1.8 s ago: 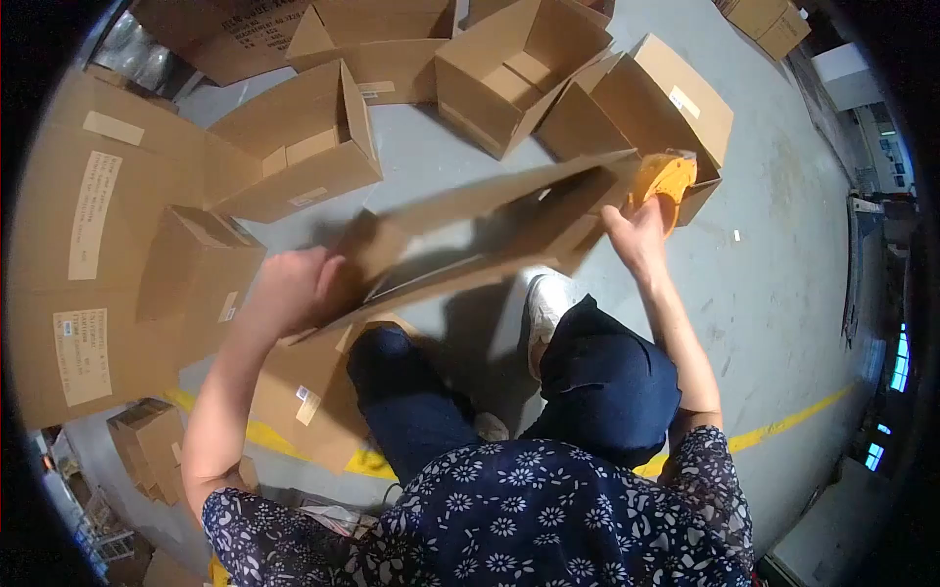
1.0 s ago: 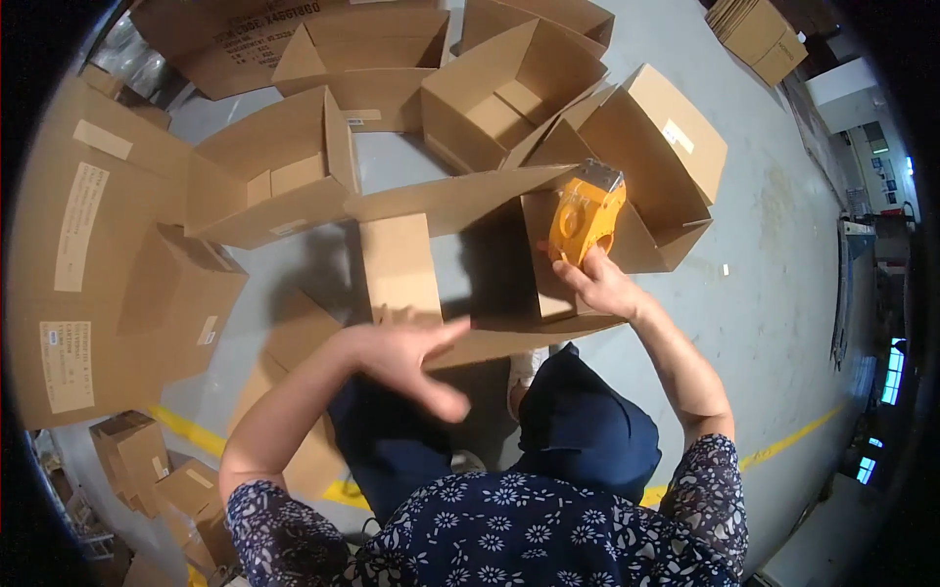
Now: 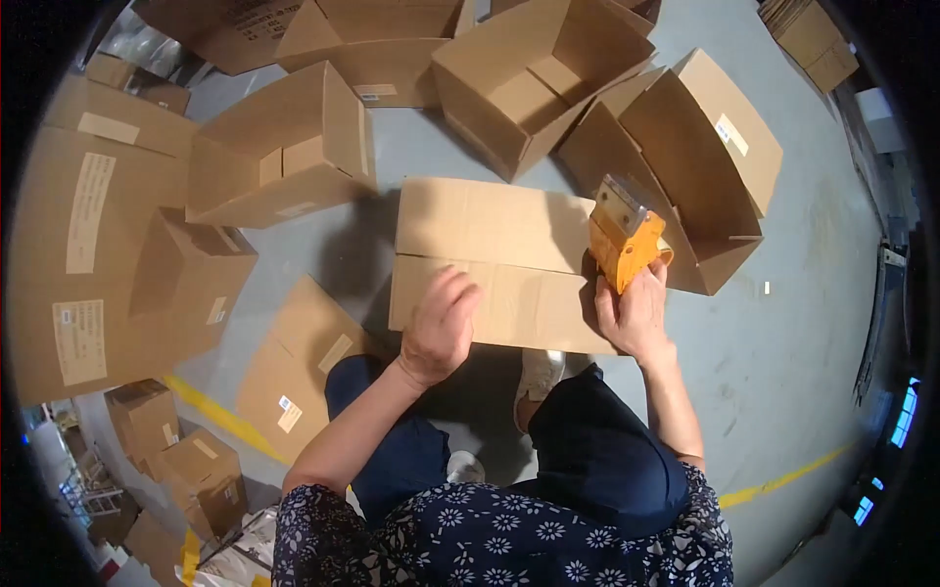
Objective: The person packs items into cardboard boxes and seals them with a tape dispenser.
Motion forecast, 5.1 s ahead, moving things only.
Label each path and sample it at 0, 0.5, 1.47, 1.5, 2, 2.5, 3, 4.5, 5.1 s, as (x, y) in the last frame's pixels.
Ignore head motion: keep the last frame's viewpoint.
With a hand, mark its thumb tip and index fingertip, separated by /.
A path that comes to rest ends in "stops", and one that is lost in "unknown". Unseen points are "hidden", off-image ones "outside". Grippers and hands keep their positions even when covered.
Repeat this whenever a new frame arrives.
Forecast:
brown cardboard box: (499, 267) (532, 264) (451, 251) (451, 251) (451, 251) (451, 251) (451, 251) (496, 241) (509, 251)
orange tape dispenser: (626, 235) (685, 277) (555, 307) (555, 308) (543, 306) (512, 286) (519, 282) (641, 350) (630, 342)
left hand: (468, 315)/(473, 283) (443, 258)/(392, 227) (438, 241)/(401, 215) (451, 247)/(430, 233) (486, 268)/(502, 270) (328, 195)/(333, 194) (356, 201)/(346, 191) (574, 209)/(561, 213) (599, 270)/(607, 239)
right hand: (610, 285)/(606, 261) (638, 294)/(657, 285) (585, 320)/(571, 327) (586, 320)/(573, 328) (573, 314)/(568, 328) (529, 281)/(534, 311) (535, 275)/(538, 308) (656, 350)/(654, 380) (635, 333)/(643, 374)

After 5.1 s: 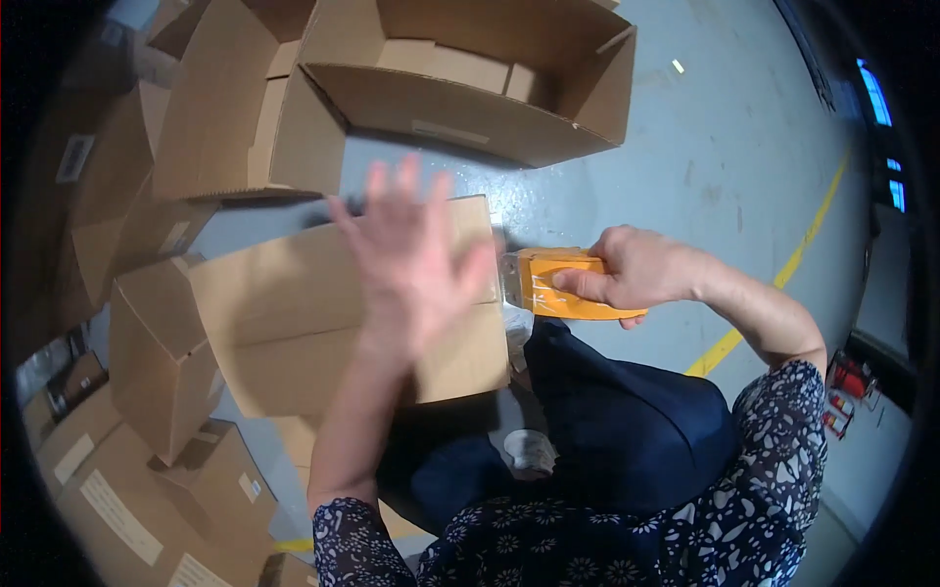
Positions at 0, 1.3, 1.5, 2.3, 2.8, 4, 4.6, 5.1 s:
brown cardboard box: (352, 316) (295, 386) (314, 357) (294, 359) stops
brown cardboard box: (298, 448) (298, 448) (298, 448) (351, 470) (346, 462) (312, 477) (321, 569) (294, 572)
orange tape dispenser: (566, 283) (554, 247) (535, 237) (680, 128) (544, 266) (331, 423) (215, 464) (202, 369)
nearly empty whitish tape roll: hidden hidden hidden (609, 139) (506, 313) hidden hidden hidden
left hand: (467, 236)/(445, 197) (270, 491)/(257, 464) (287, 416)/(281, 400) (376, 461)/(378, 454) (394, 463)/(396, 459) (386, 481)/(382, 475) (335, 584)/outside (334, 573)/(332, 581)
right hand: (562, 276)/(607, 302) (557, 295)/(538, 295) (529, 282)/(515, 269) (667, 188)/(609, 137) (600, 358)/(541, 289) (351, 447)/(375, 427) (316, 474)/(275, 460) (256, 415)/(228, 375)

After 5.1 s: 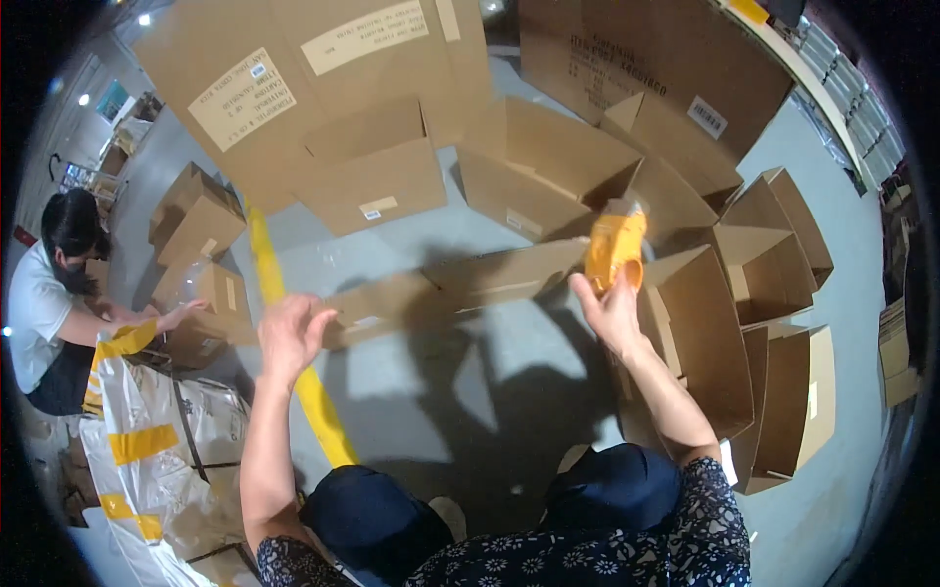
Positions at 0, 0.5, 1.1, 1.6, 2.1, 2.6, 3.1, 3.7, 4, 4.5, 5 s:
brown cardboard box: (448, 291) (422, 314) (381, 335) (409, 330) (351, 333) (415, 336) (390, 337) (387, 335) (387, 350) (405, 355) (427, 352)
orange tape dispenser: (617, 247) (595, 247) (617, 267) (640, 293) (625, 241) (569, 301) (581, 279) (510, 213) (532, 248) (539, 315) (545, 317)
left hand: (336, 315)/(318, 307) (383, 333)/(372, 342) (395, 314)/(395, 324) (370, 359)/(371, 354) (337, 341)/(335, 357) (428, 362)/(390, 327) (422, 404)/(415, 388) (429, 392)/(420, 351) (435, 397)/(425, 352) (427, 397)/(410, 353) (421, 399)/(402, 357)
right hand: (573, 285)/(598, 263) (527, 236)/(550, 253) (562, 256)/(569, 264) (586, 286)/(585, 296) (590, 295)/(620, 260) (557, 354)/(572, 320) (567, 309)/(559, 307) (509, 265)/(511, 239) (525, 301)/(529, 273) (533, 359)/(537, 332) (528, 361)/(538, 338)

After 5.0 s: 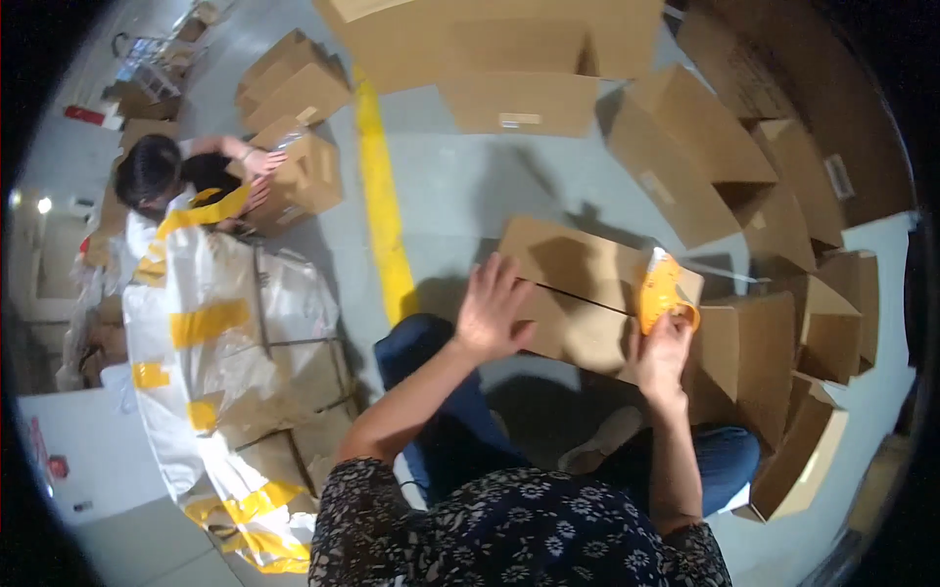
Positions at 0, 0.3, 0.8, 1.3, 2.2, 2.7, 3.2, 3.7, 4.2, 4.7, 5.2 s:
brown cardboard box: (585, 298) (590, 301) (569, 301) (557, 308) (549, 307) (540, 311) (544, 307) stops
orange tape dispenser: (665, 292) (730, 286) (704, 311) (708, 296) (699, 355) (711, 344) (599, 341) (580, 357) (577, 359) (567, 358) (530, 307)
left hand: (527, 324)/(523, 280) (527, 322)/(522, 271) (492, 298)/(503, 253) (477, 291)/(497, 256) (490, 243)/(479, 226) (486, 240)/(480, 226) (490, 242)/(488, 227) (485, 239)/(481, 225) (508, 282)/(509, 279) (534, 316)/(546, 316) (464, 220)/(466, 224)
right hand: (637, 323)/(653, 308) (691, 306)/(709, 297) (652, 319)/(691, 324) (650, 321)/(694, 311) (673, 330)/(670, 327) (688, 335)/(678, 325) (613, 354)/(602, 363) (597, 369)/(586, 374) (594, 374)/(582, 375) (585, 373)/(574, 376) (544, 313)/(536, 326)

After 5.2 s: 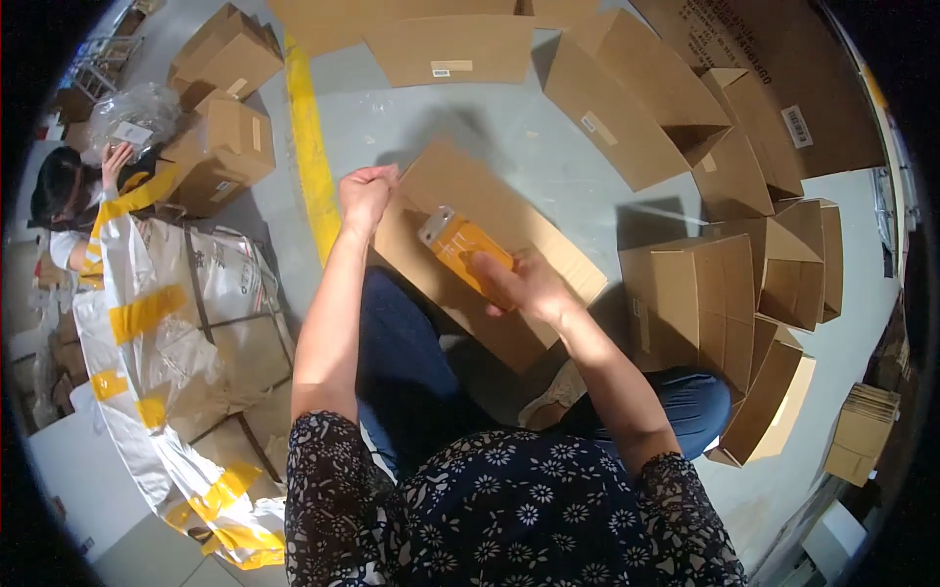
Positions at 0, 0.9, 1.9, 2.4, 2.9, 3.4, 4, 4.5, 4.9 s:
orange tape dispenser: (467, 252) (439, 227) (649, 182) (646, 286) hidden hidden hidden hidden hidden
nearly empty whitish tape roll: hidden hidden (601, 222) (653, 267) (771, 557) hidden hidden (818, 463) (843, 476)
left hand: (395, 170)/(398, 175) (357, 157)/(355, 150) (613, 192)/(617, 179) (641, 225)/(658, 216) (842, 500)/(864, 478) unknown
right hand: (481, 257)/(476, 273) (452, 238)/(458, 271) (670, 203)/(647, 208) (667, 302)/(647, 300) unknown

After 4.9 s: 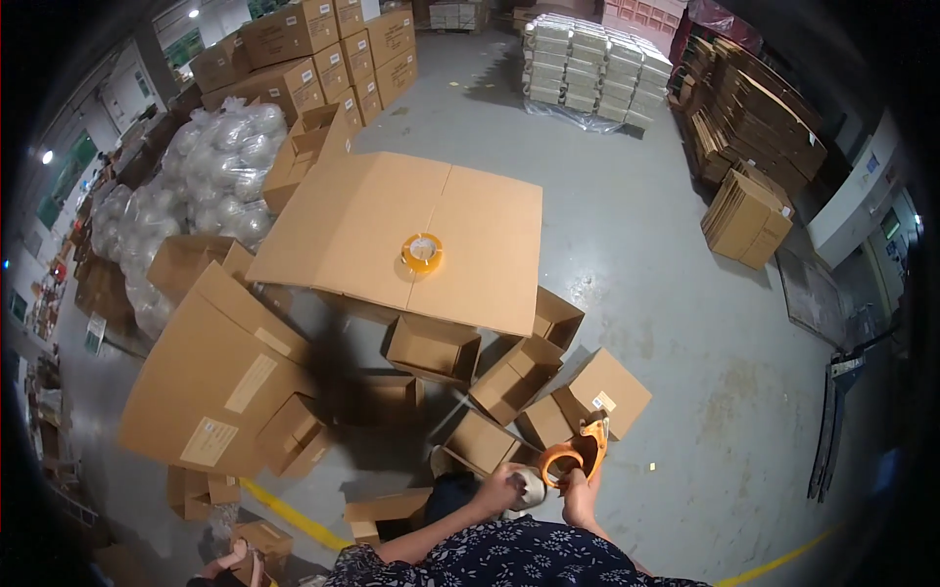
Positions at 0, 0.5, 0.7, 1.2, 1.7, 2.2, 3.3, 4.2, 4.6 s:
orange tape dispenser: (576, 456) (531, 414) (535, 414) (523, 425) (548, 474) (547, 523) (662, 473) (670, 493) (668, 489)
nearly empty whitish tape roll: (526, 487) (483, 458) (459, 446) (457, 457) (442, 194) (442, 128) hidden hidden hidden
full yellow tape roll: (423, 254) (423, 254) (423, 254) (423, 254) (423, 254) (416, 254) (601, 459) (630, 498) (620, 495)
left hand: (523, 483)/(518, 464) (491, 468)/(493, 452) (465, 456)/(464, 440) (462, 457)/(458, 463) (382, 207)/(404, 222) (421, 277)/(427, 262) (555, 428)/(567, 394) (596, 448)/(599, 443) (588, 453)/(611, 446)
right hand: (570, 472)/(577, 452) (524, 432)/(519, 428) (524, 432)/(518, 428) (514, 447)/(509, 441) (537, 484)/(539, 470) (546, 526)/(539, 527) (668, 487)/(652, 463) (683, 499)/(670, 480) (682, 495)/(667, 476)

